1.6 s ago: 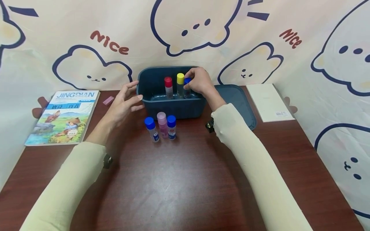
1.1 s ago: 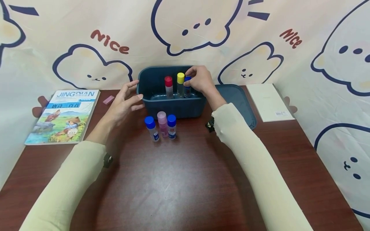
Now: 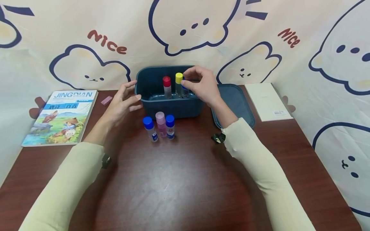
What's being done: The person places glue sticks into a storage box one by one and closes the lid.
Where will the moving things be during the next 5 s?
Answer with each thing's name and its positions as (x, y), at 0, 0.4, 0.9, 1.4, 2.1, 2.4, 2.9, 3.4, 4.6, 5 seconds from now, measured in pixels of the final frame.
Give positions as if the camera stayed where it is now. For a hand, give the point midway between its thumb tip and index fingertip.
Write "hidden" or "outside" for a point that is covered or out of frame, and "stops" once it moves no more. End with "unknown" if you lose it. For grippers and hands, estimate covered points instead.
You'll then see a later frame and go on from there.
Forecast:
blue-capped glue stick: (170, 127) (170, 127) (170, 127) (170, 127) (170, 128) (170, 128) (172, 126) (175, 119) (176, 105) (175, 98)
right hand: (179, 77) (175, 84) (169, 97) (164, 112) (163, 122) (164, 122) (167, 117) (172, 109) (176, 91) (178, 84)

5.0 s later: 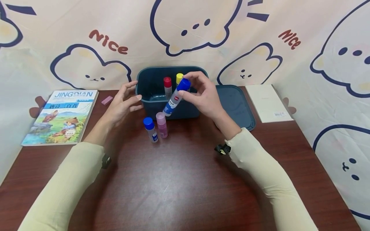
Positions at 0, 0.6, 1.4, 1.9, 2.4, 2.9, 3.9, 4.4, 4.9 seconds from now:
blue-capped glue stick: (176, 98) (175, 89) (177, 81) (175, 83) (174, 84) (172, 87) (172, 91) stops
right hand: (179, 84) (180, 74) (179, 68) (173, 71) (168, 73) (166, 78) (165, 86) stops

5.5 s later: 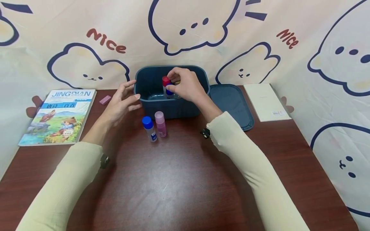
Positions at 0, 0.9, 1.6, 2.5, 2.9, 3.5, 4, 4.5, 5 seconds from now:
pink glue stick: (161, 124) (161, 124) (161, 124) (160, 125) (160, 124) (160, 121) (162, 111) (162, 103) (163, 93)
right hand: (163, 82) (156, 92) (151, 108) (153, 118) (153, 117) (155, 113) (160, 103) (162, 91) (166, 80)

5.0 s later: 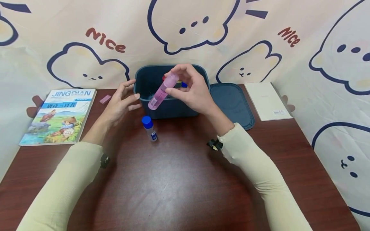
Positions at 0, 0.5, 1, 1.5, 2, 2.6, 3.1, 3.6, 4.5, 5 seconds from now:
pink glue stick: (163, 92) (169, 83) (178, 82) (185, 84) (184, 86) (183, 89) stops
right hand: (166, 80) (173, 72) (179, 71) (180, 77) (178, 81) (178, 87) (178, 90) (177, 90) (176, 84) (167, 86)

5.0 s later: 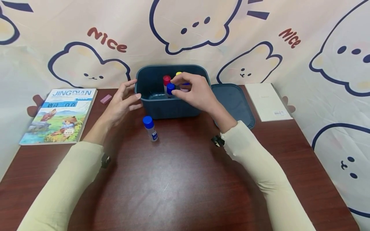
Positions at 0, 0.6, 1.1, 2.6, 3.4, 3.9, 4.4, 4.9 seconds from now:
blue-capped glue stick: (150, 128) (150, 128) (150, 128) (149, 130) (155, 109) (159, 99) (160, 88) (161, 80)
right hand: (168, 86) (155, 101) (146, 115) (142, 123) (156, 97) (165, 86) (168, 75) (168, 68)

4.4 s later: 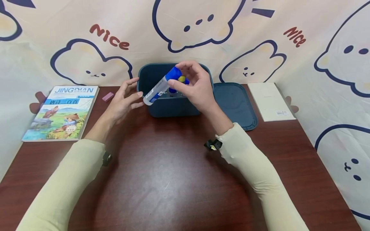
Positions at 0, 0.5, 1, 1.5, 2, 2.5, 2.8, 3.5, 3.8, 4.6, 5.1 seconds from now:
blue-capped glue stick: (162, 87) (164, 78) (163, 79) (161, 80) (158, 84) (157, 87) (157, 89) (156, 92) stops
right hand: (170, 74) (170, 67) (164, 67) (158, 68) (152, 74) (150, 82) (150, 86) (150, 90) (149, 89) (150, 85) (157, 81)

